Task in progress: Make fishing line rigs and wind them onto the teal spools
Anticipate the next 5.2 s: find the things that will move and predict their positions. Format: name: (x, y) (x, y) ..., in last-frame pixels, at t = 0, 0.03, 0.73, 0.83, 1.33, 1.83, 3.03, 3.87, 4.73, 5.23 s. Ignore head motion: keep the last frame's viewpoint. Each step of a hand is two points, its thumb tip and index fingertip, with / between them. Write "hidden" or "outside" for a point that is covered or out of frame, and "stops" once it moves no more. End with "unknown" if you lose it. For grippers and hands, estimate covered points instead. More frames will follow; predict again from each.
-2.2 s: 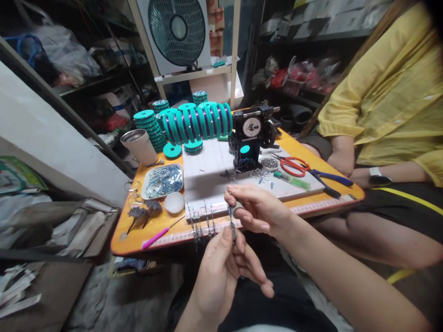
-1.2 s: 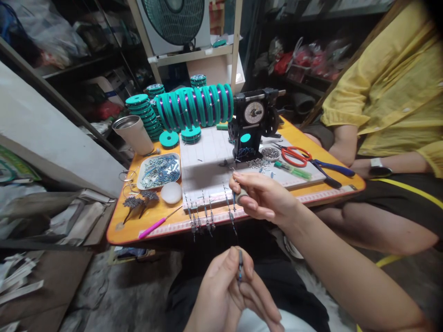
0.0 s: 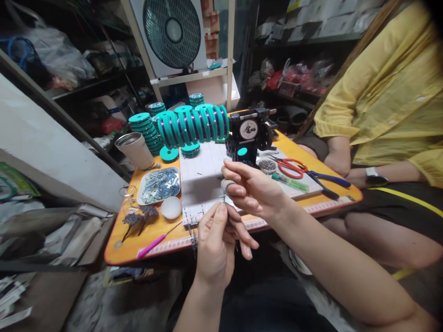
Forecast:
fishing line rig with gray sinker: (230, 224) (230, 224) (234, 271) (232, 272) (227, 264) (230, 262) (231, 249) (231, 249) (239, 268) (233, 241)
left hand: (225, 204)/(240, 220) (226, 204)/(239, 220) (229, 233)/(248, 244) (227, 240)/(250, 245) (222, 257)/(245, 278) (224, 253)/(252, 268) (219, 203)/(238, 215) (224, 221)/(240, 233) (231, 217)/(231, 228) (221, 197)/(229, 184)
right hand: (225, 162)/(238, 179) (224, 161)/(238, 179) (225, 163)/(236, 179) (225, 169)/(221, 183) (227, 243)/(226, 250) (231, 238)/(232, 246) (218, 162)/(230, 180) (223, 160)/(233, 179) (228, 155)/(237, 175) (225, 166)/(220, 181)

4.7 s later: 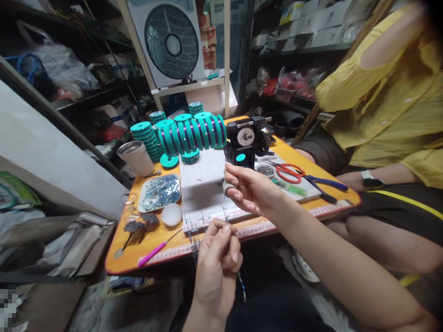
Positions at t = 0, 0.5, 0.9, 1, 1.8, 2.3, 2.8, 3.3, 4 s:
fishing line rig with gray sinker: (239, 275) (232, 248) (233, 241) (232, 241) (230, 247) (228, 249) (231, 251) (231, 242) hidden
left hand: (230, 223)/(231, 235) (219, 204)/(228, 190) (225, 195)/(232, 204) (225, 197)/(231, 204) (227, 221)/(236, 229) (220, 224)/(232, 222) (224, 237)/(221, 220) (234, 244)/(229, 221) (239, 217)/(239, 206)
right hand: (225, 163)/(235, 182) (223, 174)/(219, 188) (223, 168)/(225, 184) (223, 165)/(231, 182) (220, 166)/(229, 182) (239, 159)/(228, 164) (228, 161)/(230, 160) (224, 166)/(226, 182) (236, 179)/(238, 203)

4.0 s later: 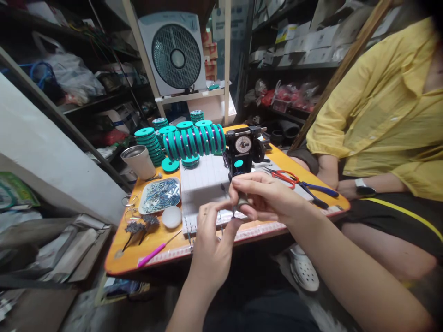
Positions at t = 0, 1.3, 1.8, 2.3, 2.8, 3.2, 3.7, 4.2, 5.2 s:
fishing line rig with gray sinker: hidden (234, 221) (236, 227) (230, 230) (237, 271) (236, 257) (233, 251) (232, 258) (236, 202)
left hand: (236, 216)/(236, 207) (235, 247)/(245, 231) (231, 211)/(239, 226) (229, 214)/(239, 233) (229, 231)/(244, 247) (230, 254)/(249, 273) (230, 246)/(243, 263) (227, 252)/(248, 245) (239, 200)/(245, 201)
right hand: (233, 181)/(235, 203) (233, 193)/(224, 207) (237, 187)/(220, 199) (226, 182)/(240, 198) (227, 183)/(240, 198) (232, 182)/(243, 197) (235, 180)/(247, 196) (238, 177)/(249, 193) (234, 187)/(223, 193)

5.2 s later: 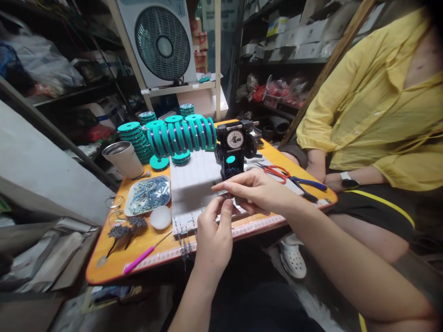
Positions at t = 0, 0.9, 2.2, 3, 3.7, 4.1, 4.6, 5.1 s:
fishing line rig with gray sinker: (228, 201) (231, 263) (226, 233) (235, 248) (227, 235) (223, 237) (222, 243) (222, 243)
fishing line rig with gray sinker: hidden hidden hidden hidden hidden hidden (235, 209) (233, 229)
left hand: (230, 199)/(237, 199) (222, 219)/(234, 231) (231, 192)/(232, 198) (230, 211)/(234, 223) (229, 205)/(235, 212) (219, 218)/(226, 212) (230, 235)/(219, 207) (230, 225)/(247, 246)
right hand: (225, 186)/(213, 192) (220, 172)/(231, 188) (226, 174)/(214, 189) (224, 162)/(237, 175) (224, 161)/(236, 176) (227, 156)/(220, 153) (227, 174)/(228, 193) (228, 175)/(238, 195)

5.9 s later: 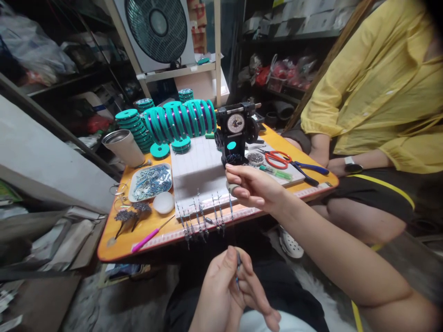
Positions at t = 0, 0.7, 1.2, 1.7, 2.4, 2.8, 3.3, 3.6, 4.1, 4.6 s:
fishing line rig with gray sinker: (238, 260) (240, 256) (235, 218) (232, 223) (234, 252) (232, 254) (224, 232) (225, 242) (229, 254) (232, 255)
left hand: (224, 242)/(249, 270) (239, 247)/(258, 243) (235, 193)/(251, 204) (230, 199)/(243, 216) (230, 225)/(254, 225) (229, 240)/(252, 253) (225, 239)/(243, 259) (225, 244)/(244, 263) (225, 245)/(250, 257) (227, 241)/(252, 250)
right hand: (226, 165)/(239, 181) (230, 166)/(227, 185) (232, 169)/(220, 185) (225, 156)/(241, 175) (228, 156)/(241, 174) (229, 157)/(242, 176) (230, 168)/(215, 180) (222, 228)/(224, 232) (224, 225)/(223, 230) (230, 227)/(228, 233)

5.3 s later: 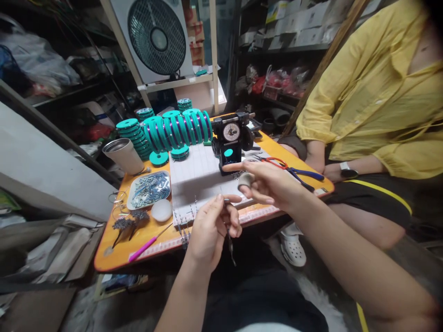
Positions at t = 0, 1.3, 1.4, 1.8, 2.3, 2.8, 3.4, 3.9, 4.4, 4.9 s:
fishing line rig with gray sinker: (230, 245) (231, 242) (232, 242) (231, 239) (225, 222) (235, 232) (228, 237) (229, 231) (230, 234) (243, 242)
left hand: (226, 195)/(241, 200) (224, 217)/(237, 227) (224, 217)/(238, 228) (221, 202)/(231, 191) (225, 179)/(229, 181) (232, 199)/(239, 206) (226, 213)/(230, 215) (227, 210)/(229, 215) (220, 210)/(228, 209) (237, 241)/(238, 226)
right hand: (243, 163)/(227, 172) (221, 157)/(233, 174) (221, 155)/(234, 174) (219, 161)/(212, 175) (219, 168)/(211, 181) (222, 150)/(234, 160) (225, 207)/(222, 208) (241, 183)/(234, 184) (237, 194)/(237, 197) (248, 196)/(243, 192)

